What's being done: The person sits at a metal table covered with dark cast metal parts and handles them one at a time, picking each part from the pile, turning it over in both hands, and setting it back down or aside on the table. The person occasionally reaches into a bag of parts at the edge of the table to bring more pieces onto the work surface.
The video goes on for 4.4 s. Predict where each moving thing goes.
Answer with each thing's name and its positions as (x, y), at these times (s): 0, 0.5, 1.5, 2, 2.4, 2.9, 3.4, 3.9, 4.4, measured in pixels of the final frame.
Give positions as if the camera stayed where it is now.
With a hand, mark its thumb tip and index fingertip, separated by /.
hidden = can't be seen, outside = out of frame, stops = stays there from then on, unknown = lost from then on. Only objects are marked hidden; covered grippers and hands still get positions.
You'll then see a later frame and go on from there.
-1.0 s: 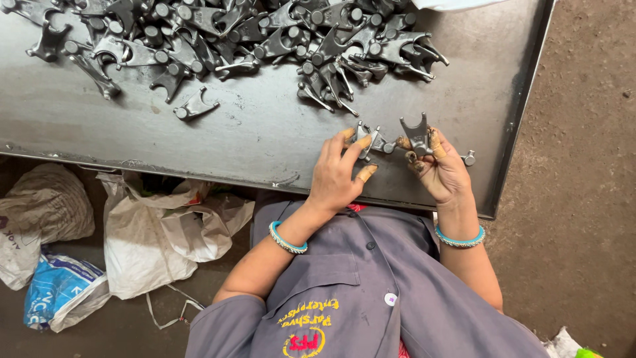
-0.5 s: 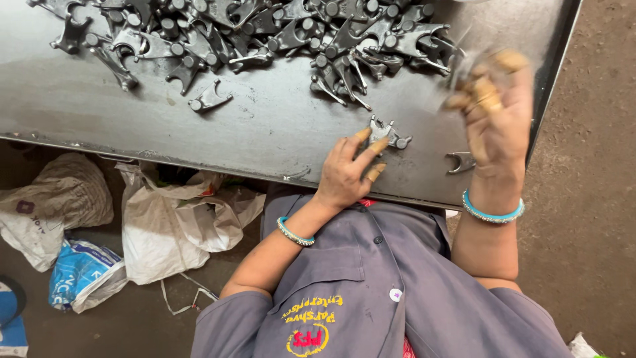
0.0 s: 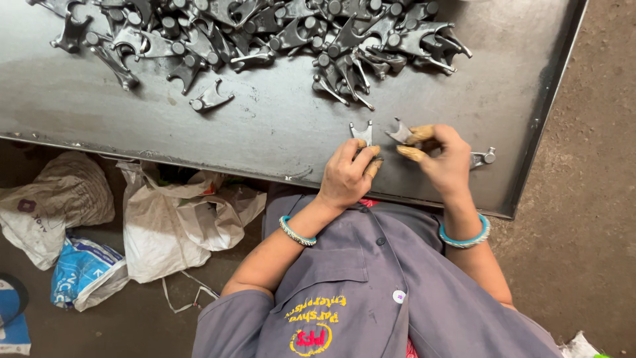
dark cast metal fork: (402, 134) (419, 139) hidden hidden hidden hidden hidden hidden hidden
dark cast metal fork: (363, 136) (382, 135) (393, 140) (394, 142) hidden hidden hidden hidden hidden
dark cast metal fork: hidden hidden hidden hidden hidden hidden (437, 145) (438, 147) (413, 153)
dark cast metal fork: hidden hidden hidden hidden hidden (401, 63) (423, 108) stops
dark cast metal fork: hidden hidden hidden hidden hidden (390, 93) (406, 124) stops
dark cast metal fork: (330, 70) (330, 70) (330, 70) (330, 70) (331, 69) (343, 90) (356, 113) stops
dark cast metal fork: (329, 91) (329, 91) (329, 91) (329, 91) (341, 100) (356, 112) (369, 127) stops
dark cast metal fork: hidden hidden hidden hidden hidden (359, 81) (361, 95) stops
left hand: (378, 165)/(377, 149) (384, 175)/(390, 155) (367, 151)/(362, 129) (382, 155)/(375, 133) (353, 118)/(338, 69) (356, 137)/(348, 99) (373, 157)/(367, 127) (377, 160)/(378, 144) (385, 169)/(385, 145)
right hand: (402, 148)/(414, 136) (443, 134)/(430, 139) (408, 143)/(411, 140) (417, 139)/(413, 138) (432, 46)/(446, 9) (417, 110)/(398, 88) (424, 159)/(432, 147) (424, 156)/(437, 136) (429, 160)/(433, 134)

